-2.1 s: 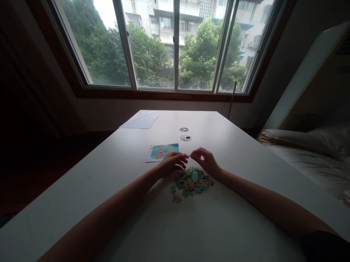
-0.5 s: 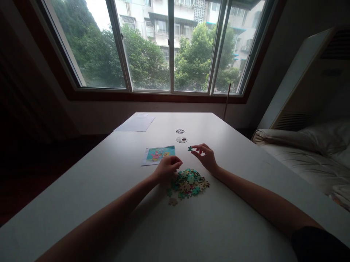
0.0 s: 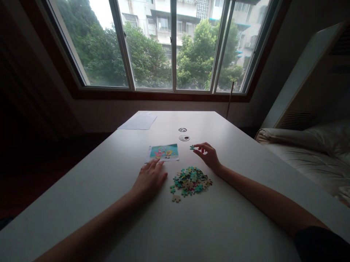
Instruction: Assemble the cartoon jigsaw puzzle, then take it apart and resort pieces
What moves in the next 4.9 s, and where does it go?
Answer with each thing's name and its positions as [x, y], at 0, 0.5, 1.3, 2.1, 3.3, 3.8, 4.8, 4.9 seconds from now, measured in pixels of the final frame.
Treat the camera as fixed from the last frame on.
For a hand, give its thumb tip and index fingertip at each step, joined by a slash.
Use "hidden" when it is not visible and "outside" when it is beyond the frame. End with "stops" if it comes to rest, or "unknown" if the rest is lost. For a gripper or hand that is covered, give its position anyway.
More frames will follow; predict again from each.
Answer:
teal puzzle piece: [192, 148] [191, 150] [186, 145] stops
left hand: [164, 173]/[163, 163] [165, 175]/[163, 165] [168, 169]/[166, 160] [169, 166]/[166, 158] [170, 193]/[170, 191] [179, 188]/[173, 182] [171, 208]/[175, 200] [171, 208]/[175, 200]
right hand: [195, 151]/[194, 147] [194, 153]/[193, 149] [188, 146]/[188, 144] [185, 144]/[185, 143] [191, 152]/[189, 152] [199, 169]/[197, 169] [200, 194]/[196, 188] [200, 194]/[196, 189]

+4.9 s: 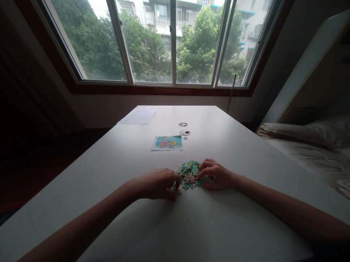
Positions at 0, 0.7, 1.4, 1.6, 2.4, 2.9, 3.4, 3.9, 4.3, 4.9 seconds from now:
green puzzle piece: hidden hidden [201, 189] [200, 186] [189, 154] [189, 155] [190, 155] [194, 147] [194, 148] [191, 137]
left hand: [174, 200]/[177, 192] [177, 192]/[177, 191] [182, 188]/[181, 190] [186, 183]/[187, 186] [186, 155]/[185, 159] [187, 156]/[186, 160] [187, 157]/[186, 161] [176, 160]/[178, 162] stops
right hand: [203, 187]/[198, 181] [203, 185]/[200, 182] [204, 194]/[202, 187] [203, 187]/[203, 185] [194, 155]/[194, 154] [194, 157]/[194, 156] [195, 156]/[195, 156] [199, 149]/[199, 148] [197, 148]/[197, 148] [190, 136]/[190, 136]

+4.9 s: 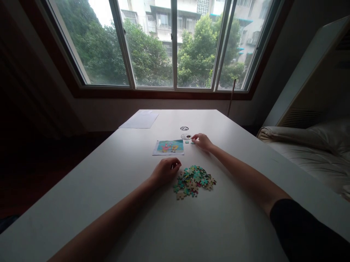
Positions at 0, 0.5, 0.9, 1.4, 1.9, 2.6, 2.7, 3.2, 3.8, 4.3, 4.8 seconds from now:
green edge puzzle piece: hidden hidden hidden hidden hidden hidden hidden [194, 186] [209, 159] stops
left hand: [179, 165]/[180, 167] [179, 167]/[180, 168] [179, 166]/[181, 167] [179, 166]/[181, 168] [178, 172]/[179, 175] [182, 192]/[180, 197] [184, 187]/[181, 192] [191, 186]/[189, 193] [183, 180]/[180, 187] [180, 176]/[177, 183] [178, 173]/[176, 181]
right hand: [192, 141]/[192, 140] [187, 142]/[186, 142] [193, 141]/[193, 141] [193, 140]/[192, 140] [199, 160]/[196, 160] [205, 178]/[202, 178] [204, 180]/[201, 180] [199, 188]/[198, 187] [214, 160]/[213, 160] stops

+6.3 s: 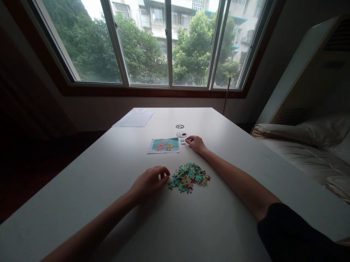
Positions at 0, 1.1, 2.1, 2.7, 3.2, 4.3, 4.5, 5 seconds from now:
teal knobbed puzzle piece: hidden [170, 183] [186, 177] [198, 158] [200, 157] [188, 143] stops
left hand: [169, 177]/[170, 178] [167, 186]/[169, 182] [185, 177]/[182, 176] [175, 174]/[175, 174] [171, 177]/[173, 178] [175, 183]/[176, 179] stops
right hand: [186, 141]/[186, 141] [204, 156]/[202, 158] [187, 182]/[185, 174] [200, 164]/[200, 158] [202, 163]/[201, 157] [189, 145]/[190, 143] [188, 145]/[189, 143] [193, 148]/[192, 146]

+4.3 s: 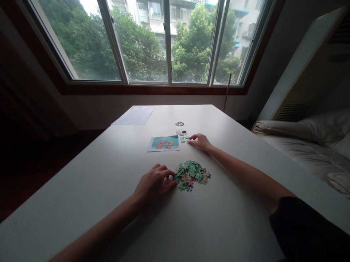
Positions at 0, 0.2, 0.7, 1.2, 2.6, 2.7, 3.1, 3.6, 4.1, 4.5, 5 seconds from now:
pile of puzzle pieces: [191, 175] [191, 175] [191, 175] [191, 175] [191, 175] [191, 175] [191, 178] [189, 188] [191, 193] stops
left hand: [175, 182]/[176, 177] [175, 181]/[176, 177] [175, 183]/[176, 176] [176, 182]/[178, 177] [173, 181]/[174, 181] [174, 181]/[175, 181] [175, 175]/[177, 174] [180, 188]/[185, 176] [182, 192]/[187, 187] [182, 191]/[187, 186] [184, 190]/[187, 193]
right hand: [189, 142]/[190, 140] [189, 142]/[190, 141] [194, 146]/[192, 143] [200, 170]/[196, 168] [199, 172]/[196, 171] [199, 172]/[196, 171] [195, 171]/[189, 161] [195, 188]/[185, 176] [196, 194]/[189, 187] [195, 193]/[191, 189] [195, 190]/[195, 188]

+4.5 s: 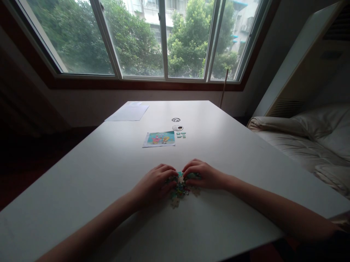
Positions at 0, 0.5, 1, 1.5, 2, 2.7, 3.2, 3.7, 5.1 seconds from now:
dark green puzzle piece: hidden [184, 177] [182, 176] [180, 178] [181, 176] [180, 175] [188, 158] [193, 152] [176, 141]
left hand: [175, 183]/[180, 179] [176, 182]/[179, 184] [178, 180]/[179, 181] [178, 179]/[177, 183] [179, 178]/[177, 182] [179, 175]/[177, 179] [167, 168]/[167, 170] [165, 170]/[166, 172] [160, 169]/[161, 172]
right hand: [188, 185]/[184, 181] [188, 182]/[187, 180] [186, 178]/[186, 175] [184, 180]/[184, 178] [184, 177]/[184, 176] [184, 177]/[184, 175] [194, 161]/[193, 161] [198, 153]/[197, 154] [176, 141]/[176, 140]

